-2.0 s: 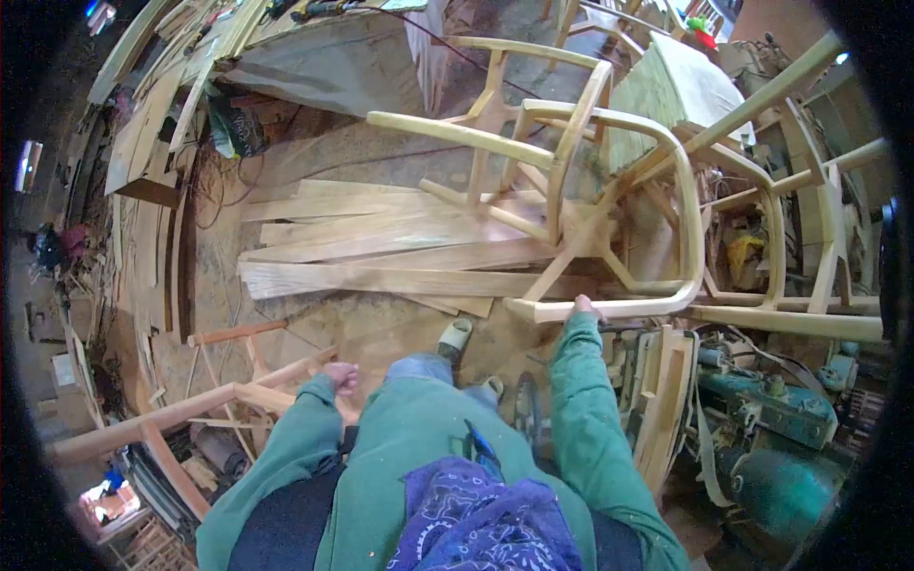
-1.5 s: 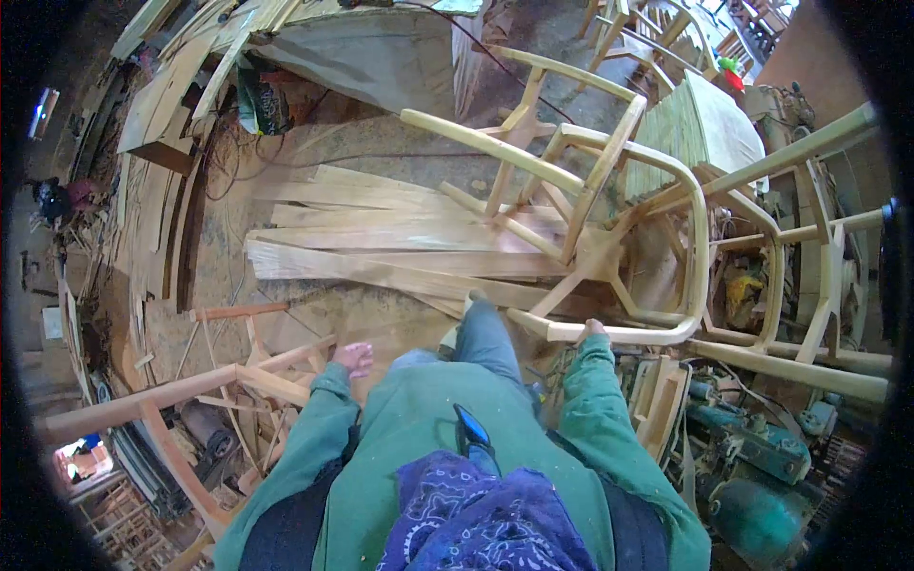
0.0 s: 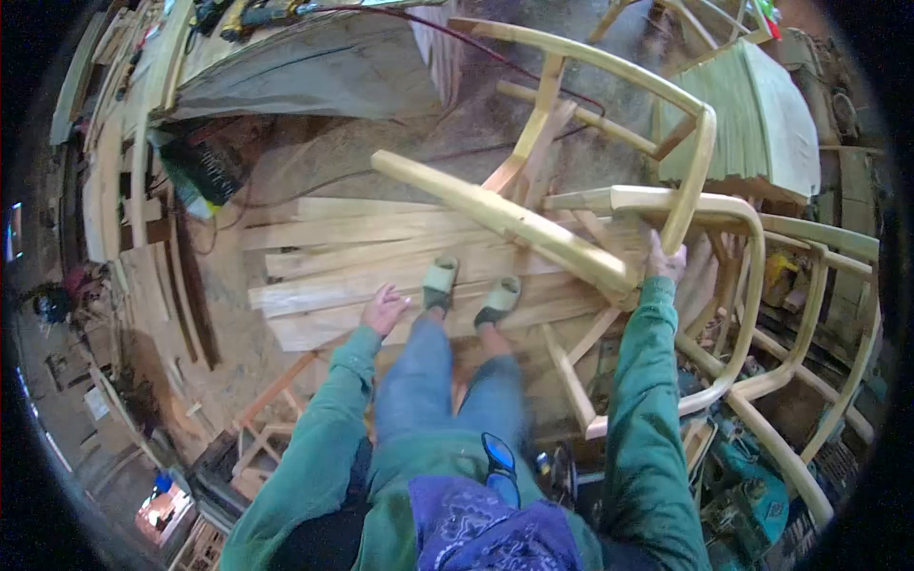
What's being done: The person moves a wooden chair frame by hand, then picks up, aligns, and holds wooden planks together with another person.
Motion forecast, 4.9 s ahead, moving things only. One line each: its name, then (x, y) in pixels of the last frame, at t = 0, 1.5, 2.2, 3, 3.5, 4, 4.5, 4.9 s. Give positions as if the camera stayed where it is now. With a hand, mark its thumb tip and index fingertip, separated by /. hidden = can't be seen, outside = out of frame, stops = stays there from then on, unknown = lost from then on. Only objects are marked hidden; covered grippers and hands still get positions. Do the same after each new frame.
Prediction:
wooden chair frame: (543, 146) (508, 153) (531, 194) (474, 153) (475, 134) (520, 102) (571, 61) (661, 63)
left hand: (410, 302)/(396, 286) (617, 405)/(620, 337) (484, 186)/(514, 179) (438, 113)/(475, 121) (343, 147)/(405, 134) (142, 153)/(248, 86) unknown
right hand: (651, 234)/(665, 240) (619, 187)/(618, 177) (698, 181)/(707, 170) (659, 148)/(672, 134) (661, 108)/(674, 101) (759, 52)/(774, 40) unknown

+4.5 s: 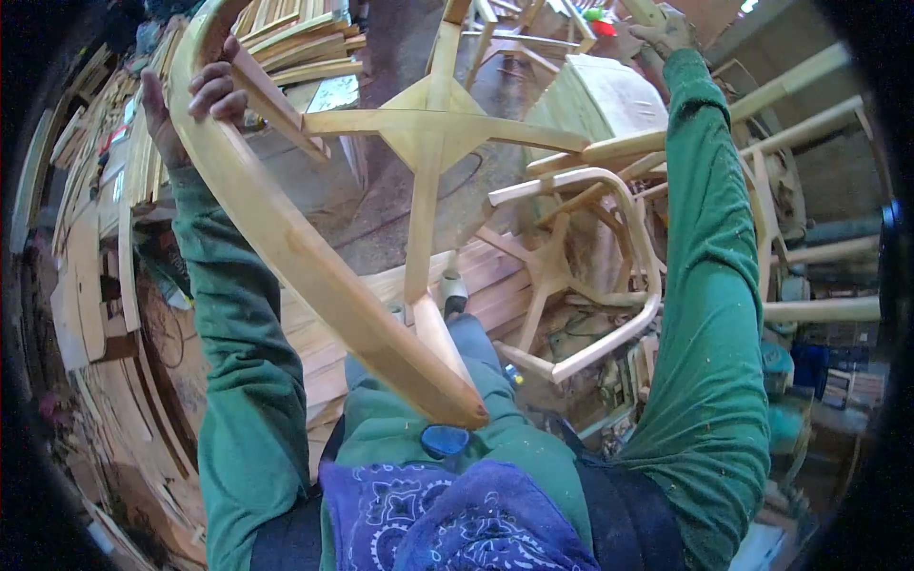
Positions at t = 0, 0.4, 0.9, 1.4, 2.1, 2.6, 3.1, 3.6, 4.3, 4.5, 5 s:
wooden chair frame: (433, 124) (457, 111) (556, 151) (621, 212) (645, 233) (640, 237) (647, 238) (655, 224) (676, 216) (681, 220) (699, 234)
left hand: (148, 78)/(240, 38) (88, 47)/outside unknown
right hand: (636, 28)/(651, 13) (723, 39)/(744, 26) (833, 156)/(853, 155) (849, 281)/(865, 268) (820, 325)/(836, 315) (807, 313)/(818, 312) (806, 319)/(810, 326) (793, 402)/(805, 416) (786, 372)/(785, 376) (779, 407)/(774, 409) (750, 439)/(746, 446)

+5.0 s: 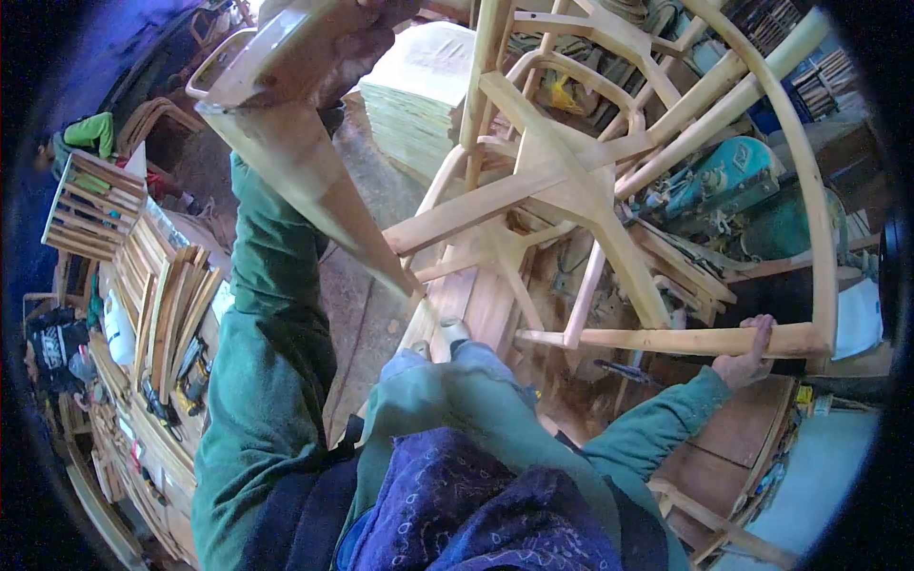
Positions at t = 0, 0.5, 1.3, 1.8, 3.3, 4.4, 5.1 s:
wooden chair frame: (564, 168) (545, 149) (528, 155) (582, 162) (581, 316) stops
left hand: outside outside (339, 7)/(381, 3) (283, 236)/(299, 230) (202, 319)/(207, 308) (236, 418)/(246, 408) (340, 497)/(348, 489)
right hand: (766, 317)/(769, 318) (757, 312)/(760, 313) (735, 297)/(744, 312) (634, 299)/(673, 330) (272, 293)/(256, 277) (212, 364)/(208, 351) (208, 461)/(206, 460)

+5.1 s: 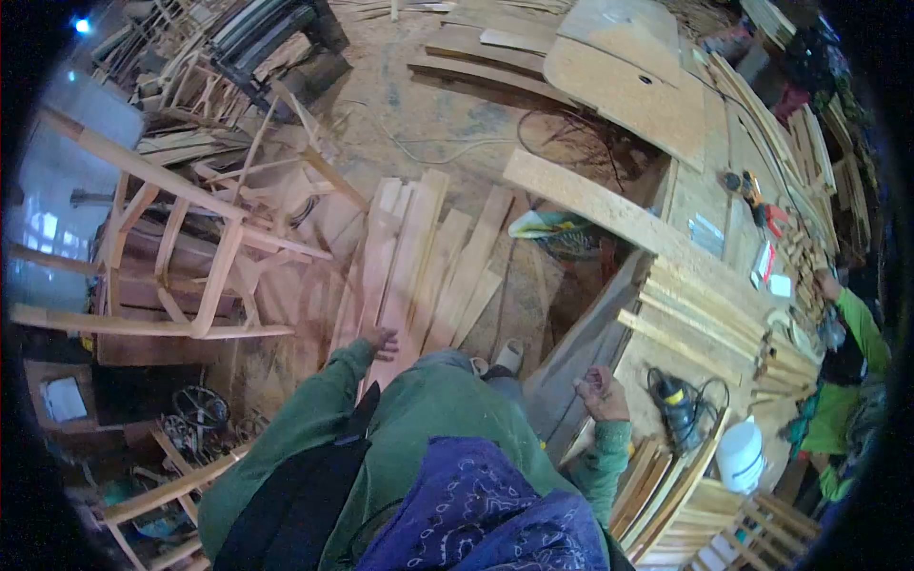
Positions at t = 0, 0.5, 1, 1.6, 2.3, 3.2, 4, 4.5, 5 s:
left hand: (394, 329)/(395, 331) (379, 341)/(381, 346) (342, 262)/(347, 270) (389, 146)/(393, 153) (379, 78)/(380, 84) outside outside (464, 48)/(469, 56) (455, 62)/(460, 70)
right hand: (577, 384)/(590, 372) (543, 246)/(555, 229) (519, 170)/(530, 156) (507, 125)/(511, 129) (518, 113)/(519, 117) (444, 61)/(442, 70) (389, 66)/(388, 71) (395, 98)/(396, 98) (414, 164)/(414, 160)

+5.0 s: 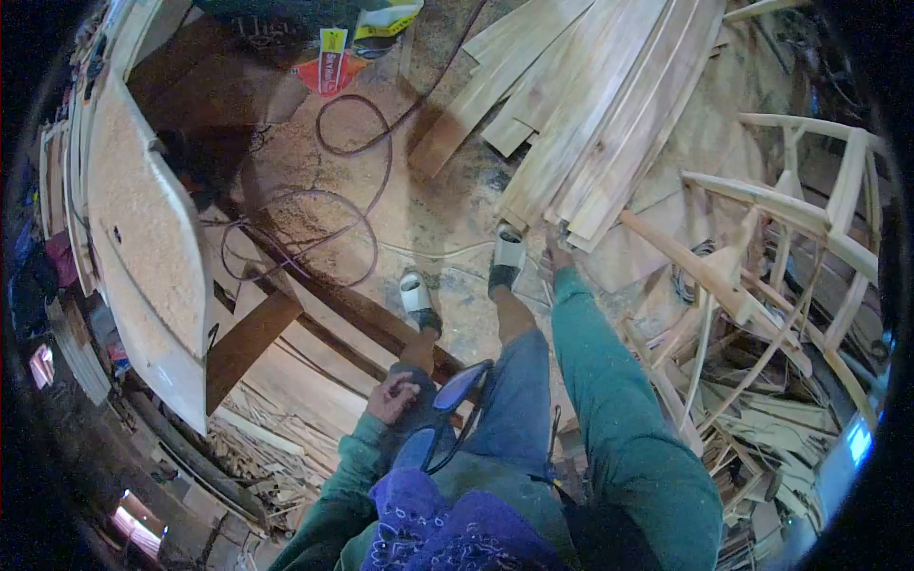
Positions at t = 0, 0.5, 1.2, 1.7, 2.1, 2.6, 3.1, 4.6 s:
bunch of long thin wooden planks: (586, 97) (565, 115) (541, 133) (574, 219) outside outside (233, 480) (137, 520)
left hand: (413, 391)/(411, 374) (416, 366)/(494, 321) (437, 406)/(502, 413) outside/(467, 566) (363, 419)/(388, 391) (343, 460)/(368, 444) (301, 469)/(300, 448) (250, 531)/(212, 496)
right hand: (549, 232)/(543, 247) (529, 224)/(536, 225) (517, 206)/(517, 207) (508, 333)/(515, 319) (416, 462)/(413, 442) (365, 490)/(369, 485) (398, 316)/(405, 312) (123, 428)/(140, 370)

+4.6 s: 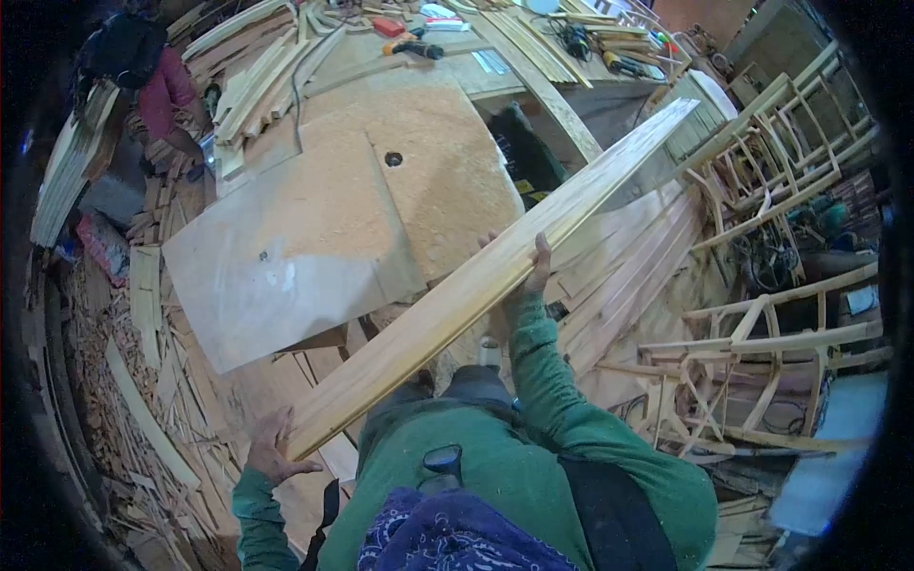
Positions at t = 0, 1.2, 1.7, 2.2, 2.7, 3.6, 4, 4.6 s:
bunch of long thin wooden planks: (486, 280) (413, 262) (421, 255) (473, 219) (479, 194) (474, 203) (467, 217) (452, 213)
left hand: (321, 475)/(288, 410) (255, 428)/(229, 368) (357, 347)/(342, 286) (383, 320)/(385, 272) (376, 290)/(373, 244) (402, 307)/(392, 269) (361, 285)/(352, 260) (346, 276)/(336, 239)
right hand: (546, 237)/(504, 234) (468, 222)/(461, 222) (458, 228)/(457, 228) (560, 182)/(539, 180) (555, 159)/(538, 164) (559, 180)/(550, 189) (532, 187)/(534, 196) (526, 192)/(531, 204)

